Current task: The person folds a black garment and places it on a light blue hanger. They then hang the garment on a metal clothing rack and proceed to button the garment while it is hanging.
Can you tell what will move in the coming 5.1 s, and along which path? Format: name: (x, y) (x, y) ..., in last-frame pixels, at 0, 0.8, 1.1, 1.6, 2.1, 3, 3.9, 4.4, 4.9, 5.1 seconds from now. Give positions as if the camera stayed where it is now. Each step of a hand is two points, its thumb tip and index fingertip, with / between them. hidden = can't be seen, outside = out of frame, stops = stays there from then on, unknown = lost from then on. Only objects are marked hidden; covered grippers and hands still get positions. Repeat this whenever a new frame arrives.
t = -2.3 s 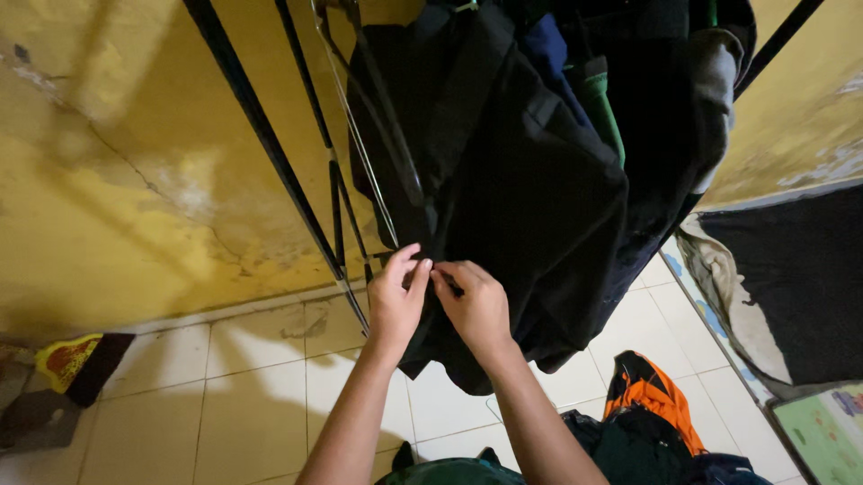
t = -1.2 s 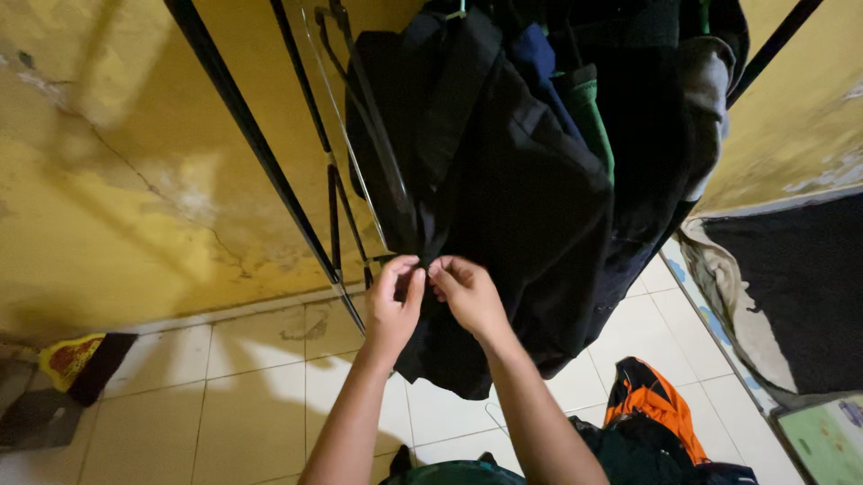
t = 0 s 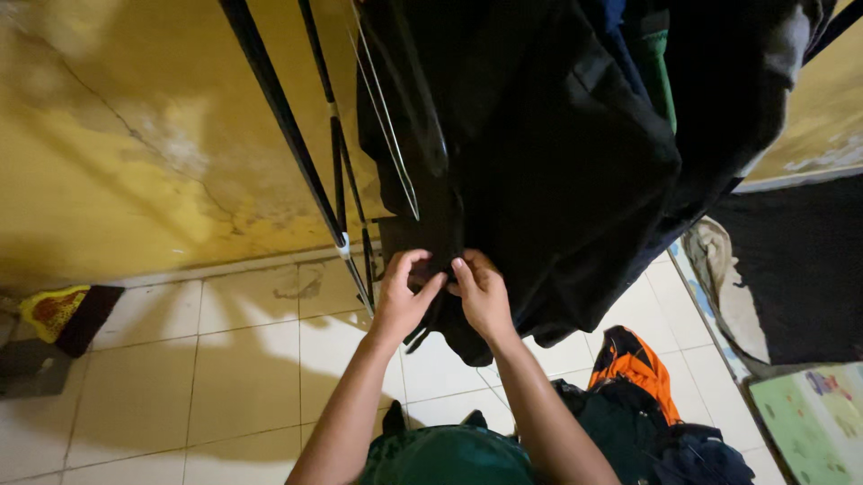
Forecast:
black button-up shirt: (512, 162) (519, 171) (528, 171) (505, 180) (504, 183) (508, 182) (510, 182) (514, 178) (507, 177) (503, 177)
left hand: (440, 275)/(430, 257) (433, 291)/(428, 282) (415, 288)/(412, 276) (439, 297)/(435, 281) (441, 293)/(438, 285) (443, 283)/(423, 273) (433, 294)/(416, 284) (438, 304)/(433, 289) (443, 318)/(443, 303) (446, 316)/(441, 306)
right hand: (459, 261)/(449, 259) (444, 284)/(446, 292) (457, 290)/(455, 287) (447, 293)/(449, 289) (456, 292)/(452, 287) (444, 299)/(450, 291) (444, 288)/(442, 301) (437, 308)/(447, 293) (451, 309)/(454, 303) (456, 307)/(458, 308)

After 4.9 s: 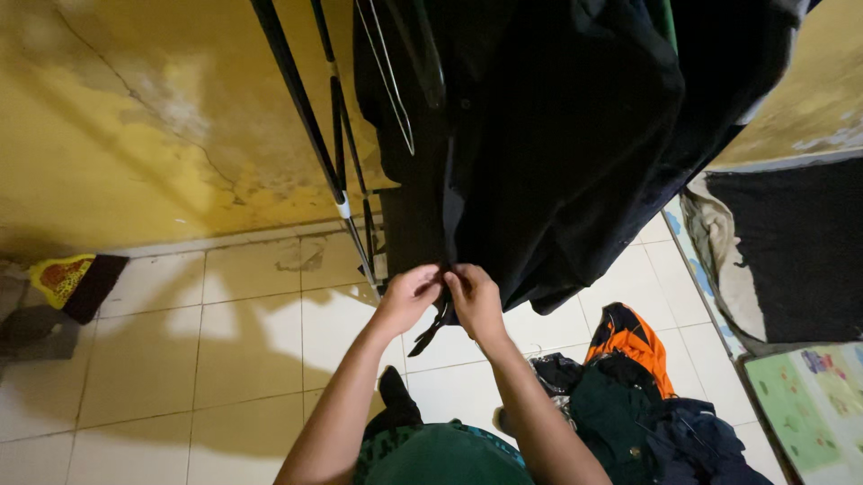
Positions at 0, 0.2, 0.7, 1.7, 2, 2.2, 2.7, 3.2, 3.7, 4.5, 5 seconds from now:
black button-up shirt: (510, 141) (505, 142) (494, 146) (484, 144) (486, 142) (486, 140) (485, 143) (486, 141) (487, 143) (487, 147) (490, 152)
left hand: (441, 284)/(441, 269) (444, 281)/(440, 272) (444, 297)/(435, 284) (420, 294)/(417, 284) (432, 288)/(429, 275) (438, 294)/(435, 281) (438, 294)/(436, 284) (437, 292)/(435, 282) (445, 289)/(433, 288) (435, 288)/(424, 298) (432, 290)/(423, 292)
right hand: (449, 274)/(453, 269) (454, 273)/(456, 275) (450, 277)/(452, 277) (450, 297)/(450, 297) (449, 288)/(453, 284) (445, 292)/(451, 286) (446, 291)/(454, 288) (451, 290)/(444, 285) (447, 297)/(449, 292) (446, 288)/(445, 291) (443, 287)/(442, 290)

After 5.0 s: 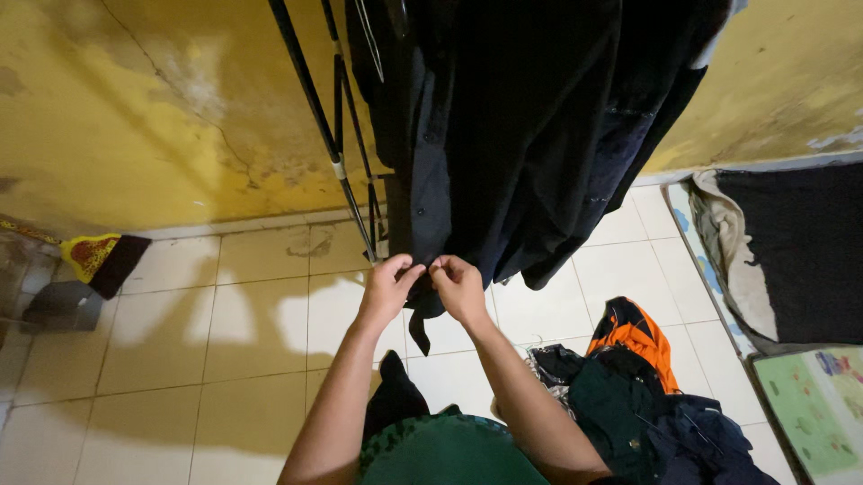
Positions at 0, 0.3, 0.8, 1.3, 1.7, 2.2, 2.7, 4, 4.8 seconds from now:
black button-up shirt: (479, 132) (478, 135) (480, 137) (480, 140) (481, 143) (478, 147) (477, 153) (469, 163) (473, 165)
left hand: (422, 268)/(413, 270) (423, 271)/(416, 257) (423, 276)/(419, 263) (436, 293)/(432, 279) (443, 306)/(441, 297) (429, 300)/(423, 290) (412, 299)/(404, 293) (424, 291)/(416, 289) (425, 296)/(418, 291)
right hand: (433, 265)/(432, 268) (438, 263)/(439, 265) (430, 279)/(439, 270) (446, 276)/(445, 272) (450, 275)/(449, 275) (441, 295)/(447, 299) (451, 303)/(457, 303) (443, 297)/(435, 297) (429, 306)/(434, 303)

